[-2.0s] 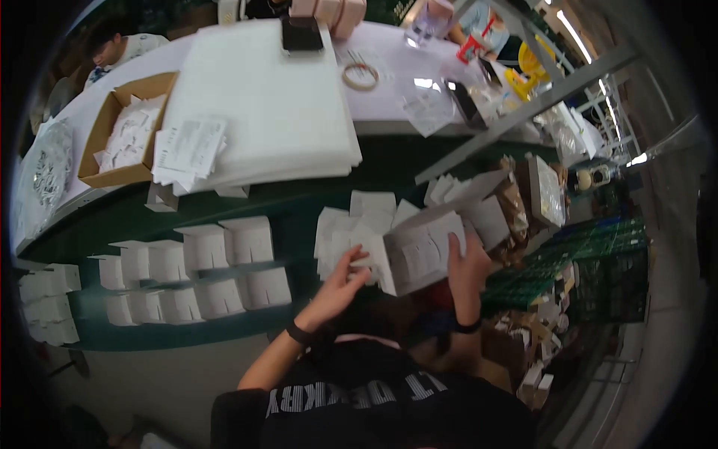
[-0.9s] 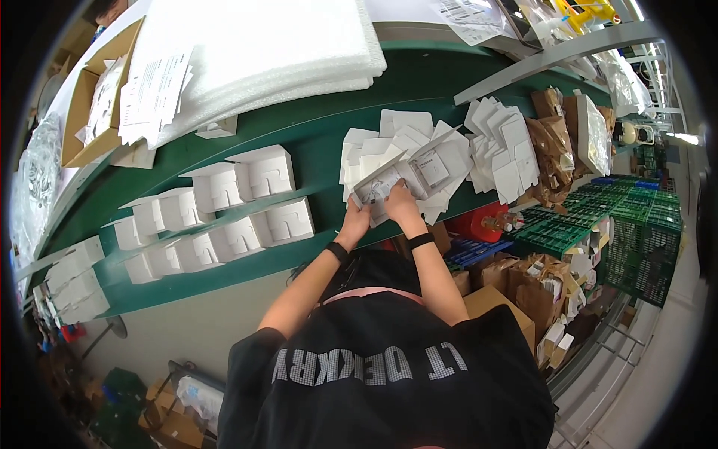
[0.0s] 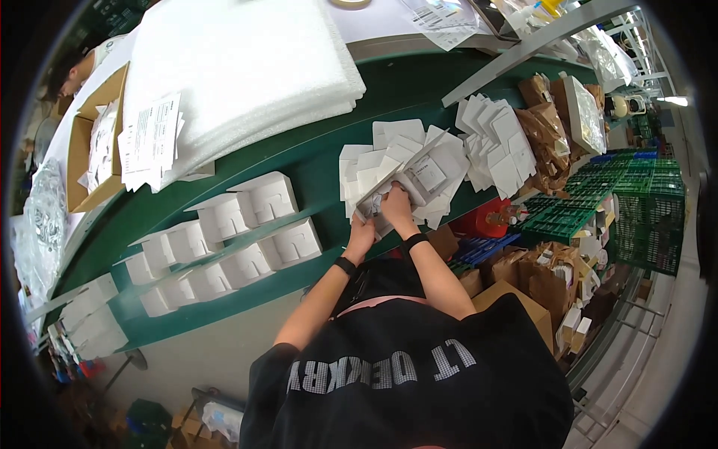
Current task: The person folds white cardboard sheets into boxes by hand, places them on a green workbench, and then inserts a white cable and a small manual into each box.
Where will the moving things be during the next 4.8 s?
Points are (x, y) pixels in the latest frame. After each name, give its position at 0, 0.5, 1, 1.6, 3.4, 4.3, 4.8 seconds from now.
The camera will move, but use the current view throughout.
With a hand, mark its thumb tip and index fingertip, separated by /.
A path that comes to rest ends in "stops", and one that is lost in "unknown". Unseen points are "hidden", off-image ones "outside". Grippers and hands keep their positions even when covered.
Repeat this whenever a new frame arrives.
white cardboard box with cable and manual: (388, 198) (386, 203) (386, 205) (391, 202) (388, 204) (387, 199) (396, 216)
left hand: (370, 220)/(365, 209) (370, 218)/(366, 208) (368, 222)/(360, 208) (378, 218)/(361, 208) (377, 217)/(356, 202) stops
right hand: (386, 195)/(392, 185) (388, 202)/(399, 185) (393, 208)/(395, 200) (397, 203)/(397, 203) (401, 203)/(403, 198) (400, 203)/(403, 198) (429, 247)/(426, 242)

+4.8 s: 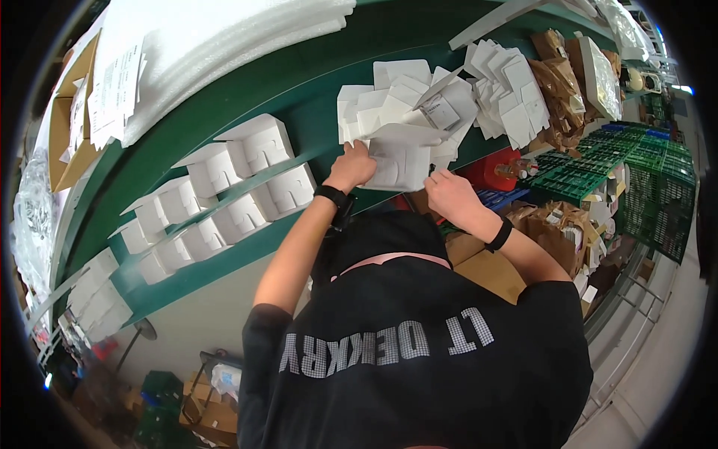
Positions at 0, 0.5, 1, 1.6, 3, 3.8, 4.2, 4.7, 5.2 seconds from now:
white cardboard box with cable and manual: (399, 159) (418, 196) (420, 195) (417, 194) (407, 191) (426, 192) (424, 195) (408, 192) (402, 181)
left hand: (367, 160)/(354, 143) (387, 180)/(383, 181) (390, 184)/(389, 183) (385, 183)/(385, 183) (378, 179)/(377, 178) (396, 187)/(395, 179) (397, 186)/(393, 180) (379, 179)/(375, 177) (356, 172)/(363, 148)
right hand: (435, 194)/(431, 188) (409, 214)/(402, 213) (401, 218)/(396, 216) (404, 217)/(397, 218) (423, 192)/(412, 189) (416, 208)/(410, 207) (422, 198)/(415, 201) (450, 203)/(446, 209) (449, 200)/(442, 195)

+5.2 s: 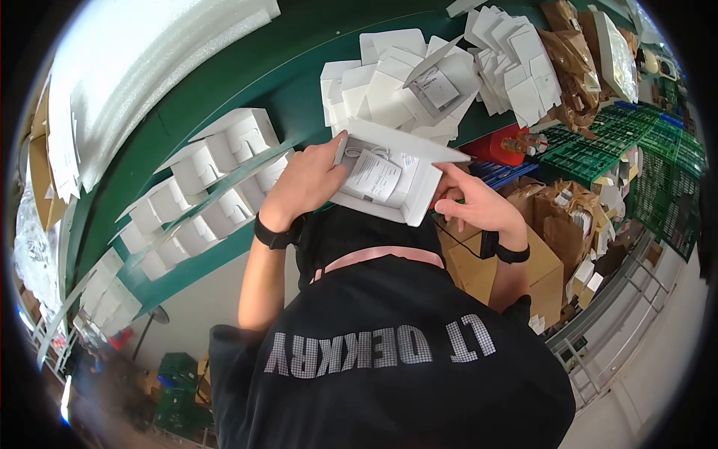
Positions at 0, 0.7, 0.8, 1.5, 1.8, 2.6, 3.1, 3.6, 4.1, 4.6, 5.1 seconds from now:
white cardboard box with cable and manual: (388, 175) (391, 168) (391, 172) (405, 155) (390, 141) (352, 142) (373, 174) (372, 168) (371, 157) (345, 151) (372, 118)
left hand: (335, 168)/(344, 138) (350, 178)/(340, 146) (351, 182)/(342, 152) (369, 185)/(365, 152) (356, 170)/(336, 127) (316, 177)/(302, 135) (333, 195)/(314, 161) (330, 193)/(314, 156) (332, 187)/(321, 149) (310, 166)/(300, 135) (341, 131)/(325, 109)
right hand: (440, 196)/(434, 189) (376, 180)/(371, 165) (382, 186)/(376, 172) (385, 152)/(385, 149) (373, 133)/(373, 126) (332, 146)/(334, 132) (354, 177)/(359, 172) (349, 167)/(351, 162) (348, 159)/(350, 157) (470, 190)/(473, 186) (394, 120)/(406, 113)

